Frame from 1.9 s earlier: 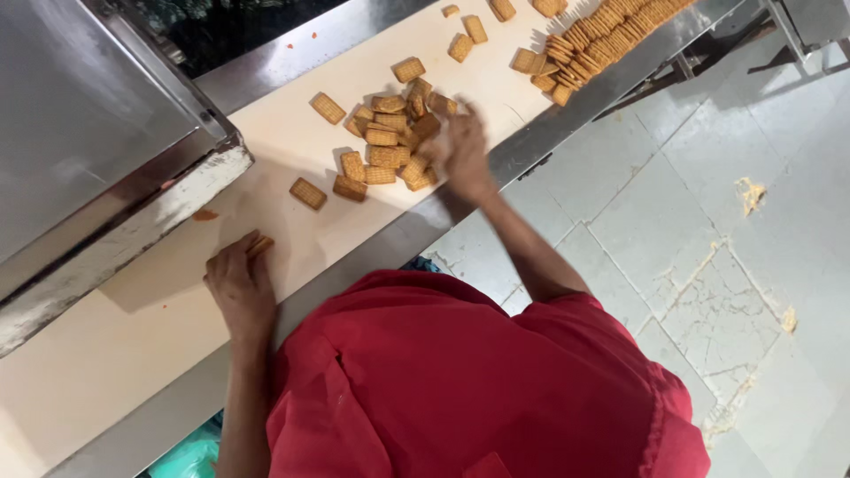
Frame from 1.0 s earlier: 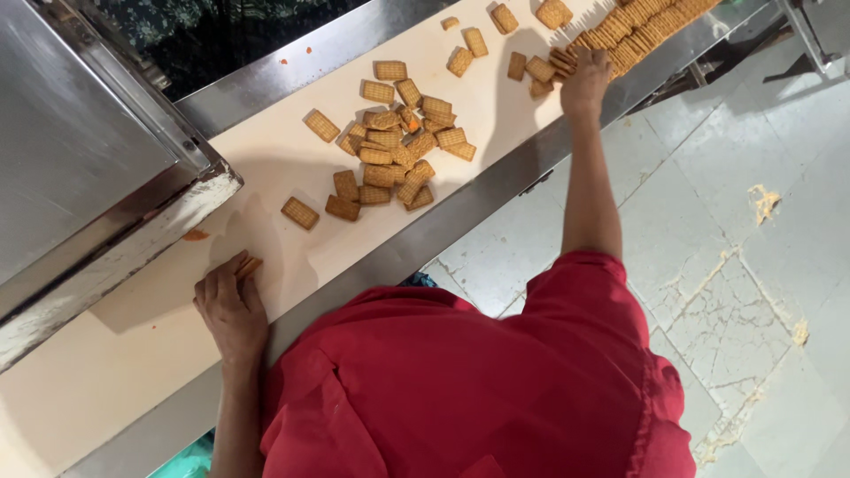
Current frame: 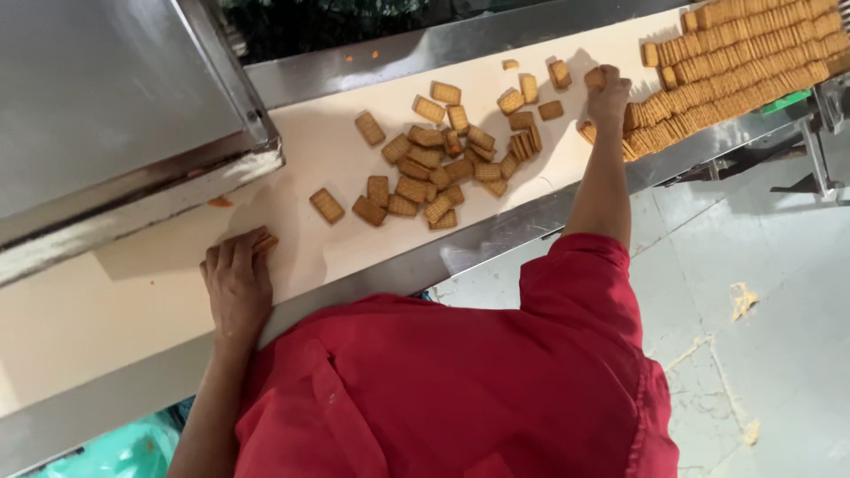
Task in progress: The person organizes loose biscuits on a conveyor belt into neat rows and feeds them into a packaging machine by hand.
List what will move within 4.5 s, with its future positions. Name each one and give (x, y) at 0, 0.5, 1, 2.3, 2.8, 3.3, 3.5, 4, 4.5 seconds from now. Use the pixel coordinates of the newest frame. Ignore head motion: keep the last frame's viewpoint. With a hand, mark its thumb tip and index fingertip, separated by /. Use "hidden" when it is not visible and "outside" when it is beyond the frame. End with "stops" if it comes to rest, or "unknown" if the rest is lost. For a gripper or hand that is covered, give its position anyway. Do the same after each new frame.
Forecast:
stack of biscuits: (264, 243) (261, 238) (261, 229) (277, 220) (270, 219) (280, 208) (281, 209) (249, 238) (256, 233)
left hand: (263, 254)/(260, 232) (259, 249)/(257, 227) (258, 242)/(257, 220) (290, 257)/(243, 216) (275, 246)/(206, 209) (276, 248)/(223, 207) (276, 246)/(233, 208) (257, 265)/(170, 236) (237, 281)/(194, 249)
right hand: (588, 82)/(599, 63) (548, 93)/(553, 57) (508, 140)/(525, 99) (567, 99)/(562, 69) (395, 158)/(399, 142) (333, 183)/(333, 172) (290, 219)/(287, 197) (299, 207)/(298, 191) (277, 250)/(234, 213)

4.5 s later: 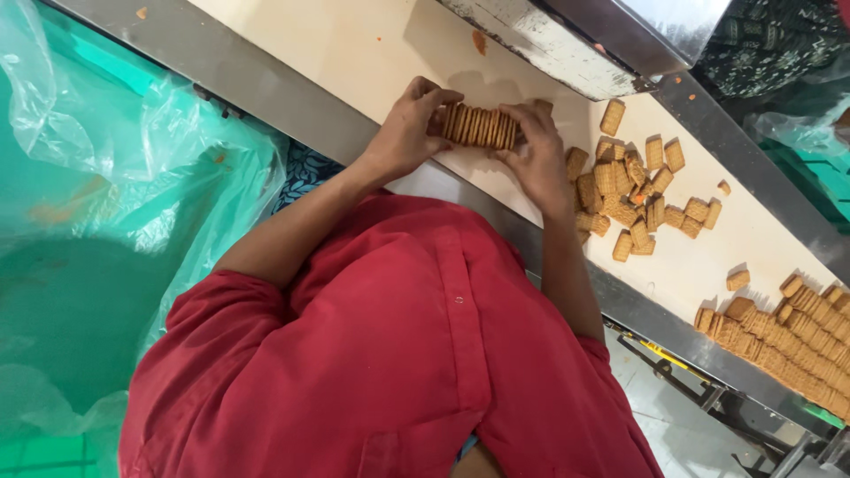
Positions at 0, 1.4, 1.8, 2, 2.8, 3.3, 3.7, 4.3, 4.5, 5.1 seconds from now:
stack of biscuits: (479, 127) outside hidden hidden hidden hidden hidden hidden hidden hidden
pile of loose biscuits: (627, 189) (627, 189) (627, 189) (608, 168) (580, 194) (630, 217) (651, 184) stops
stack of biscuits: hidden hidden hidden (831, 378) (831, 378) (700, 354) (687, 295) (695, 281) (699, 281) (682, 261)
left hand: (448, 147)/(461, 95) (438, 92)/(461, 80) (488, 118)/(509, 85) (512, 133)/(540, 108) (531, 161)/(566, 115) (526, 235)/(551, 223) (517, 213)/(540, 206) (560, 260)/(585, 249) (558, 237)/(570, 228) (567, 227)/(590, 212)
right hand: (489, 159)/(506, 104) outside (554, 54)/(583, 1) (589, 158)/(582, 127) (629, 240)/(642, 225) (685, 352)/(698, 354) (668, 313)/(684, 299) (623, 275)/(654, 250) (608, 269)/(654, 240) (585, 255)/(607, 222)

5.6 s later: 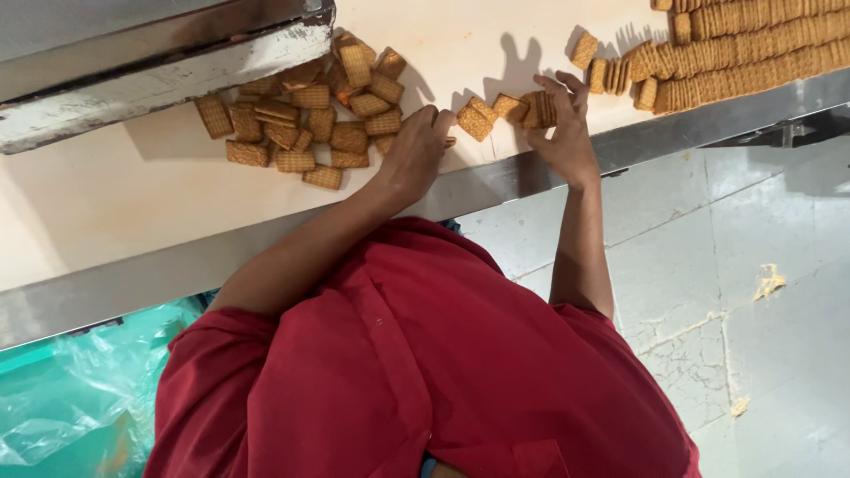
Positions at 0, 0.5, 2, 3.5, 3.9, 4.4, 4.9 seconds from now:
stack of biscuits: (521, 112) (509, 106) (444, 103) outside outside stops
left hand: (440, 145)/(447, 123) (451, 140)/(457, 122) (435, 94)/(420, 51) outside outside outside outside
right hand: (530, 134)/(539, 82) (515, 116)/(533, 70) (450, 131)/(472, 57) outside outside outside outside

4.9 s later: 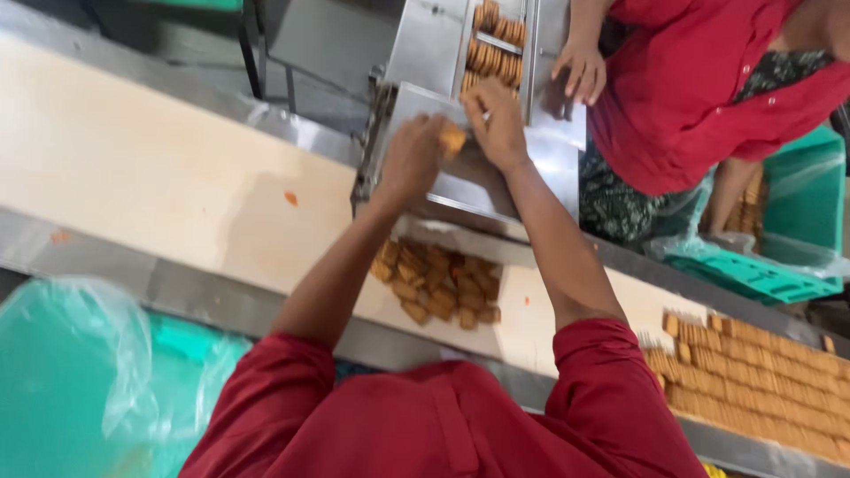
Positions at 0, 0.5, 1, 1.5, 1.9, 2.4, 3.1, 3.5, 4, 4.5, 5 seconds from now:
left hand: (441, 144)/(442, 126) (437, 131)/(438, 109) (446, 126)/(447, 72) (429, 87)/(422, 89) (416, 95)/(428, 76) (432, 93)/(433, 73) (433, 97)/(434, 73) (429, 87)/(434, 74) (435, 91)/(431, 68) (420, 83)/(429, 71) (420, 81)/(430, 69)
right hand: (466, 98)/(467, 101) (474, 99)/(474, 101) (463, 136)/(455, 107) (450, 135)/(446, 106) (448, 134)/(444, 109) (447, 135)/(444, 107) (447, 139)/(445, 105) (446, 139)/(446, 107) stops

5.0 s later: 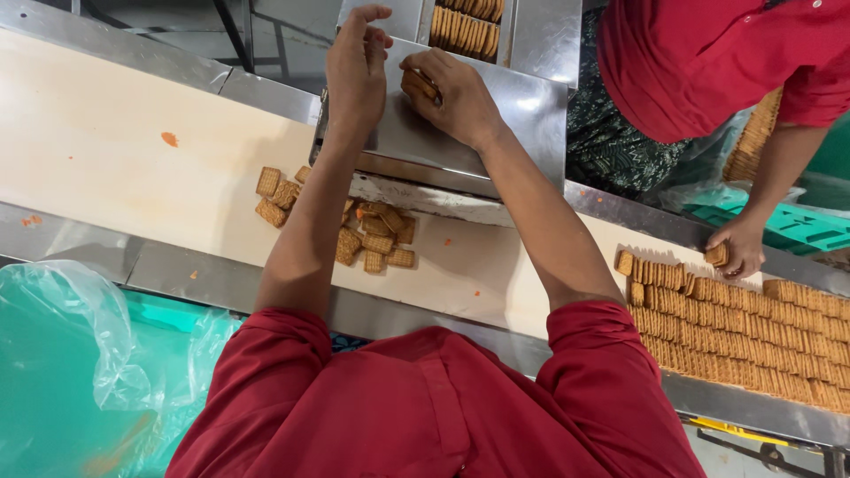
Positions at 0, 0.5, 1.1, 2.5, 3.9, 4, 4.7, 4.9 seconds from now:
small handful of biscuits: (420, 85) (418, 89) (417, 90) (411, 89) (477, 209) (504, 273) hidden hidden
row of upright biscuits: hidden hidden hidden hidden (619, 355) (619, 355) (600, 350) (571, 333)
left hand: (377, 30)/(386, 14) (381, 36)/(387, 13) (381, 50)/(386, 16) (384, 39)/(395, 32) (460, 212)/(471, 203) (487, 274)/(506, 260) (514, 336)/(523, 325) (531, 352)/(539, 319)
right hand: (410, 94)/(407, 66) (408, 97)/(403, 72) (407, 98)/(401, 71) (398, 99)/(393, 60) (495, 362)/(497, 349) (511, 354)/(531, 343) (540, 345)/(555, 328) (539, 350)/(566, 329)

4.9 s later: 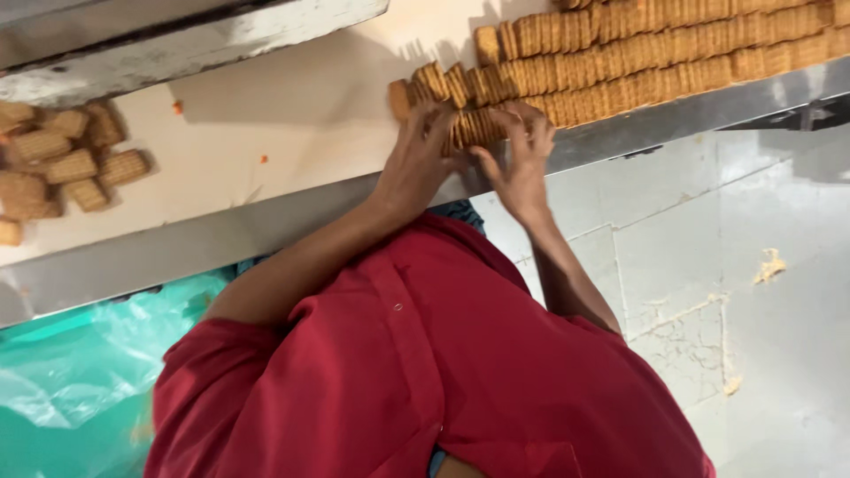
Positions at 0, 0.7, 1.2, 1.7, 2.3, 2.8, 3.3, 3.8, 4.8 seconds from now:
row of upright biscuits: (498, 122) (509, 122) (366, 151) (356, 146) outside outside outside hidden hidden
few leftover biscuits: hidden hidden hidden hidden outside outside outside (304, 56) hidden
row of upright biscuits: (471, 85) (471, 85) (471, 85) (471, 85) (471, 85) (471, 85) (471, 85) (471, 85) (397, 95)
left hand: (461, 163)/(457, 121) (450, 174)/(455, 118) (343, 177)/(340, 130) (363, 160)/(355, 124) outside outside outside (266, 83)/(245, 46) (349, 134)/(338, 81)
right hand: (474, 152)/(496, 116) (564, 148)/(560, 106) (405, 173)/(406, 124) (393, 166)/(386, 118) outside outside outside (285, 59)/(266, 22) (457, 114)/(441, 56)

